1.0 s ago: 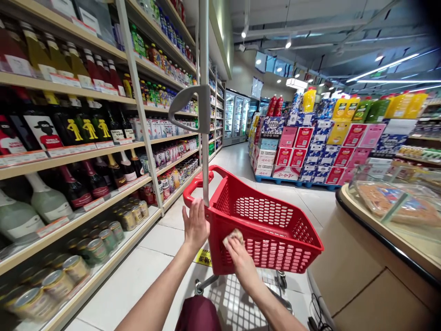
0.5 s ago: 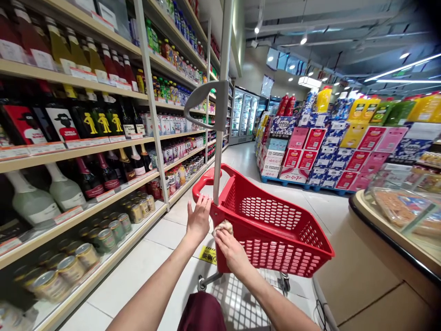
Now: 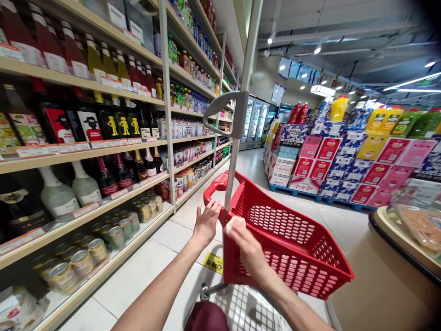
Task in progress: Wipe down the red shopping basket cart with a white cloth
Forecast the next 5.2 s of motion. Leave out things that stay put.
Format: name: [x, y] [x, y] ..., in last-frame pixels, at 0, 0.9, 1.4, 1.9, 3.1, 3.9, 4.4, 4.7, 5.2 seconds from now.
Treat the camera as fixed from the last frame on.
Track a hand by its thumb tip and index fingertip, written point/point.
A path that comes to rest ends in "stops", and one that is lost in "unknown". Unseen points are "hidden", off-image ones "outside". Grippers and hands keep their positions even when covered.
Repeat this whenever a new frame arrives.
red shopping basket cart: [272, 243] [269, 242] [268, 244] [275, 240] [270, 231] [271, 230] stops
white cloth: [235, 225] [238, 135] [236, 164] [244, 202] [322, 252] [306, 244] [342, 258] [329, 251] [304, 243]
left hand: [211, 218]/[222, 206] [209, 224]/[221, 207] [210, 225]/[221, 207] [212, 225]/[222, 206] [259, 248]/[264, 226] [261, 251]/[268, 230] stops
right hand: [237, 242]/[229, 231] [234, 171]/[220, 162] [236, 188]/[222, 180] [241, 212]/[232, 200] [323, 270]/[315, 248] [316, 268]/[305, 246] [322, 270]/[316, 246] [317, 267]/[308, 243] [306, 261]/[297, 238]

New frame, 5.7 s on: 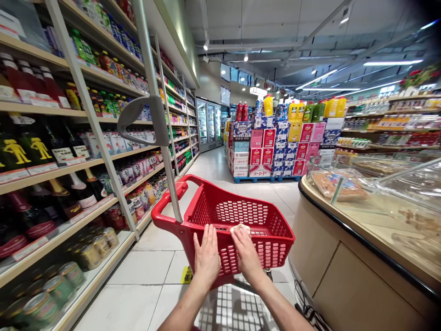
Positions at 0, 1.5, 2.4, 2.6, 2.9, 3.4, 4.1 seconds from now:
white cloth: [240, 229] [218, 224] [269, 230] [281, 230] [279, 262] [264, 262] [244, 256]
left hand: [214, 252]/[216, 228] [197, 244]/[199, 221] [214, 245]/[215, 225] [216, 246]/[218, 226] [219, 249]/[221, 227] [220, 251]/[222, 228] [220, 254]/[224, 229]
right hand: [250, 247]/[238, 230] [224, 238]/[214, 222] [272, 247]/[263, 230] [276, 243]/[270, 227] [284, 274]/[273, 257] [269, 269]/[259, 253] [246, 266]/[235, 254]

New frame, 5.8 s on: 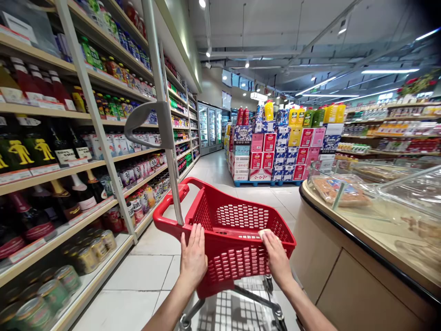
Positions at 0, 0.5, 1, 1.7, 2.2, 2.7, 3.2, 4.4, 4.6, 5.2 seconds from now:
red shopping basket cart: [230, 234] [230, 232] [231, 232] [233, 232] [237, 228] [234, 224] [237, 228] [240, 226] [243, 228] [244, 225]
white cloth: [265, 234] [285, 232] [269, 230] [267, 226] [232, 221] [255, 221] [250, 228] [260, 217] [272, 215] [254, 214]
left hand: [200, 253]/[203, 229] [210, 254]/[212, 230] [215, 254]/[216, 229] [209, 244]/[213, 225] [207, 247]/[208, 225] [248, 247]/[250, 229] [237, 229]/[235, 215] [231, 228]/[230, 213] [223, 232]/[225, 214] [214, 237]/[217, 214]
right hand: [265, 248]/[255, 234] [279, 244]/[270, 229] [276, 246]/[263, 229] [271, 238]/[259, 224] [235, 234]/[230, 214] [265, 239]/[249, 226] [268, 247]/[253, 229] [264, 237]/[252, 217] [274, 233]/[262, 215] [260, 232]/[247, 212]

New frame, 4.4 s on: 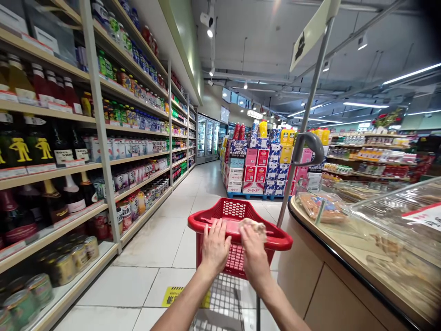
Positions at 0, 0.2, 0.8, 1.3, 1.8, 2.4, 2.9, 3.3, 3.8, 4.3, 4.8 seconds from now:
red shopping basket cart: [234, 235] [237, 237] [238, 235] [238, 231] [240, 233] [244, 229] [238, 229] [238, 230] [237, 231] [228, 231] [223, 236]
white cloth: [253, 227] [264, 226] [247, 225] [238, 222] [250, 219] [214, 225] [216, 225] [201, 211] [209, 224] [199, 222] [235, 228]
left hand: [226, 236]/[226, 222] [218, 240]/[221, 223] [210, 244]/[214, 223] [211, 245]/[216, 223] [211, 241]/[216, 221] [216, 224]/[220, 215] [215, 228]/[215, 215] [198, 217]/[204, 211] [212, 234]/[218, 220] [201, 232]/[207, 217] [238, 234]/[233, 219]
right hand: [255, 247]/[246, 227] [265, 244]/[255, 225] [252, 242]/[242, 223] [251, 239]/[238, 222] [244, 234]/[238, 216] [263, 232]/[260, 220] [260, 238]/[257, 225] [256, 241]/[254, 227] [256, 244]/[254, 229] [248, 243]/[245, 229] [254, 239]/[251, 226]

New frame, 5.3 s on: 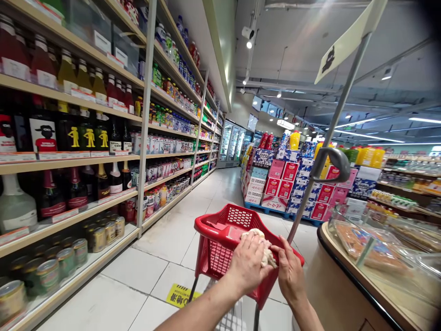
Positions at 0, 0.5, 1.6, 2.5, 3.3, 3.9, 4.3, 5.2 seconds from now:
red shopping basket cart: [236, 246] [247, 240] [244, 247] [243, 248] [243, 246] [244, 241] [243, 237] [241, 238]
white cloth: [262, 246] [230, 224] [225, 229] [243, 235] [254, 240] [291, 249] [284, 240] [261, 239]
left hand: [262, 257]/[260, 236] [242, 237]/[245, 226] [227, 237]/[233, 228] [240, 241]/[247, 231] [253, 263]/[251, 226] [234, 248]/[233, 227] [239, 247]/[239, 231] [238, 249]/[244, 234]
right hand: [278, 253]/[273, 239] [282, 250]/[279, 233] [284, 255]/[272, 248] [284, 258]/[281, 242] [278, 253]/[278, 235] [287, 262]/[281, 244] [291, 243]/[281, 236] [268, 260]/[260, 239]

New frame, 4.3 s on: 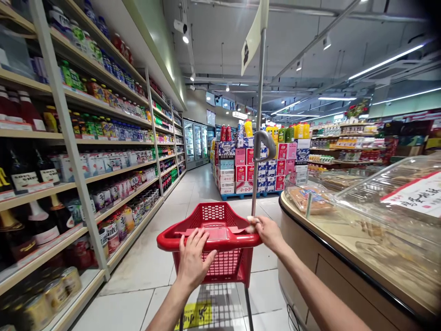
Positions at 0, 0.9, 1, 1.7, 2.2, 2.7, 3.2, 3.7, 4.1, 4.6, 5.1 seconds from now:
red shopping basket cart: [215, 239] [213, 241] [213, 241] [211, 242] [215, 242] [217, 240] [217, 240] [211, 247] [208, 251] [200, 261] [211, 276]
white cloth: [252, 226] [231, 234] [248, 229] [230, 233] [230, 227] [239, 225] [225, 233] [242, 233] [259, 241] [249, 243] [262, 244]
left hand: [212, 251]/[210, 234] [212, 253]/[215, 236] [214, 253]/[216, 236] [212, 254]/[213, 235] [212, 253]/[208, 238] [204, 252]/[203, 237] [210, 251]/[204, 240] [238, 269]/[225, 245] [239, 265]/[225, 245] [223, 269]/[220, 254] [243, 290]/[235, 263]
right hand: [258, 226]/[249, 223] [241, 252]/[230, 235] [248, 247]/[239, 231] [238, 245]/[228, 232] [231, 239]/[226, 228] [237, 238]/[234, 225] [233, 238]/[227, 227] [247, 239]/[242, 229] [266, 255]/[258, 240] [258, 250]/[249, 244] [266, 256]/[261, 250]

